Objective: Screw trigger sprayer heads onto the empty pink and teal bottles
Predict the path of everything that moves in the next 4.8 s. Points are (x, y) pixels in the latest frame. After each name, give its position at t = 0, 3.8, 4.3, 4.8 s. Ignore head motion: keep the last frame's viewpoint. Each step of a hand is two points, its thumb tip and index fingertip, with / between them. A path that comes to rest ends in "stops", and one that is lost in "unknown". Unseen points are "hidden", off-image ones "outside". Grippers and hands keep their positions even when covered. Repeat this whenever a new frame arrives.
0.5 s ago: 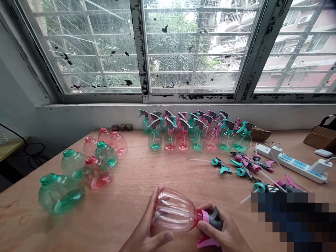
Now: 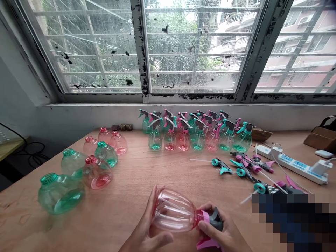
translucent pink bottle: (175, 211) (137, 141) (144, 134) (145, 134)
pink and grey trigger sprayer head: (212, 223) (136, 123) (144, 118) (145, 118)
left hand: (167, 235)/(155, 186) (139, 140)/(135, 138) (146, 133)/(143, 131) (143, 126)/(140, 124)
right hand: (199, 222)/(198, 219) (209, 213)/(196, 200) (200, 218)/(193, 201) (197, 222)/(193, 203)

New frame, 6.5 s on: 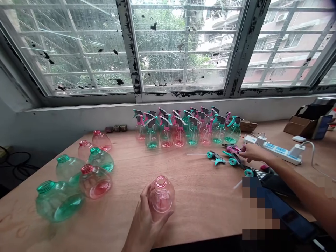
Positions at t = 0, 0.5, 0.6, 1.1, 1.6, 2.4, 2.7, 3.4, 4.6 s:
translucent pink bottle: (162, 196) (180, 202) (180, 202) (180, 203) (178, 201) stops
pink and grey trigger sprayer head: (239, 153) (288, 141) (294, 148) (231, 187) (215, 192) (217, 199) stops
left hand: (167, 206)/(151, 184) (180, 216)/(171, 187) (180, 218)/(170, 188) (183, 223)/(168, 188) (179, 217)/(160, 181) (174, 214)/(160, 181) (172, 213)/(157, 181) (174, 220)/(162, 183) (171, 216)/(157, 183)
right hand: (251, 129)/(244, 131) (276, 138)/(268, 135) (281, 154)/(275, 149) (213, 184)/(227, 160) (201, 201)/(201, 187) (201, 208)/(201, 197) (201, 208)/(201, 200) (201, 208)/(199, 205) (200, 207)/(200, 205)

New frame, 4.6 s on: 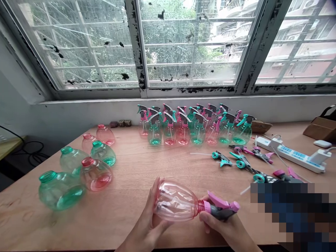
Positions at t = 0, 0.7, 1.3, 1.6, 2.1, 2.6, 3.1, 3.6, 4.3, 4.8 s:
left hand: (169, 217)/(156, 181) (170, 220)/(160, 181) (172, 223)/(161, 181) (171, 222)/(157, 180) (175, 224)/(158, 180) (171, 221)/(157, 181) (173, 224)/(158, 181) (174, 224)/(158, 181) (174, 225)/(162, 181) (172, 227)/(162, 183)

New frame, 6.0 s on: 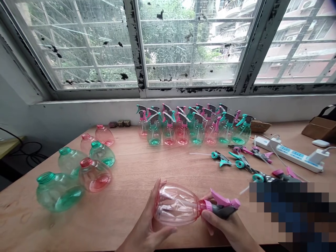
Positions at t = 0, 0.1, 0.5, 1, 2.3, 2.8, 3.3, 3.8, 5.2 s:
left hand: (172, 226)/(158, 182) (173, 233)/(158, 182) (171, 223)/(159, 182) (171, 222)/(159, 182) (172, 225)/(159, 182) (172, 225)/(160, 182) (171, 226)/(160, 182) (171, 223)/(158, 183) (173, 226)/(158, 181)
right hand: (203, 210)/(201, 208) (203, 210)/(201, 209) (205, 206)/(203, 204) (203, 207)/(201, 208) (200, 209)/(200, 209) (200, 207)/(201, 211) (200, 207)/(199, 209) (202, 206)/(198, 201) (203, 208)/(201, 205)

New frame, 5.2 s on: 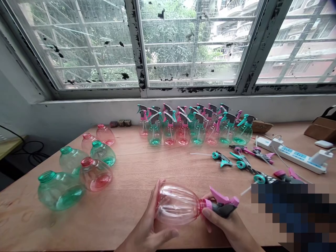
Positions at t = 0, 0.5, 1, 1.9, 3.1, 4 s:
translucent pink bottle: (178, 204) (177, 203) (177, 200) (178, 209) stops
left hand: (173, 226)/(158, 181) (172, 225)/(156, 181) (172, 223)/(158, 182) (163, 229)/(159, 187) (164, 235)/(159, 186) (162, 238)/(156, 187)
right hand: (204, 208)/(202, 205) (202, 211)/(201, 212) (202, 210)/(201, 205) (204, 210)/(200, 208) (202, 209)/(200, 214) (201, 211)/(203, 215)

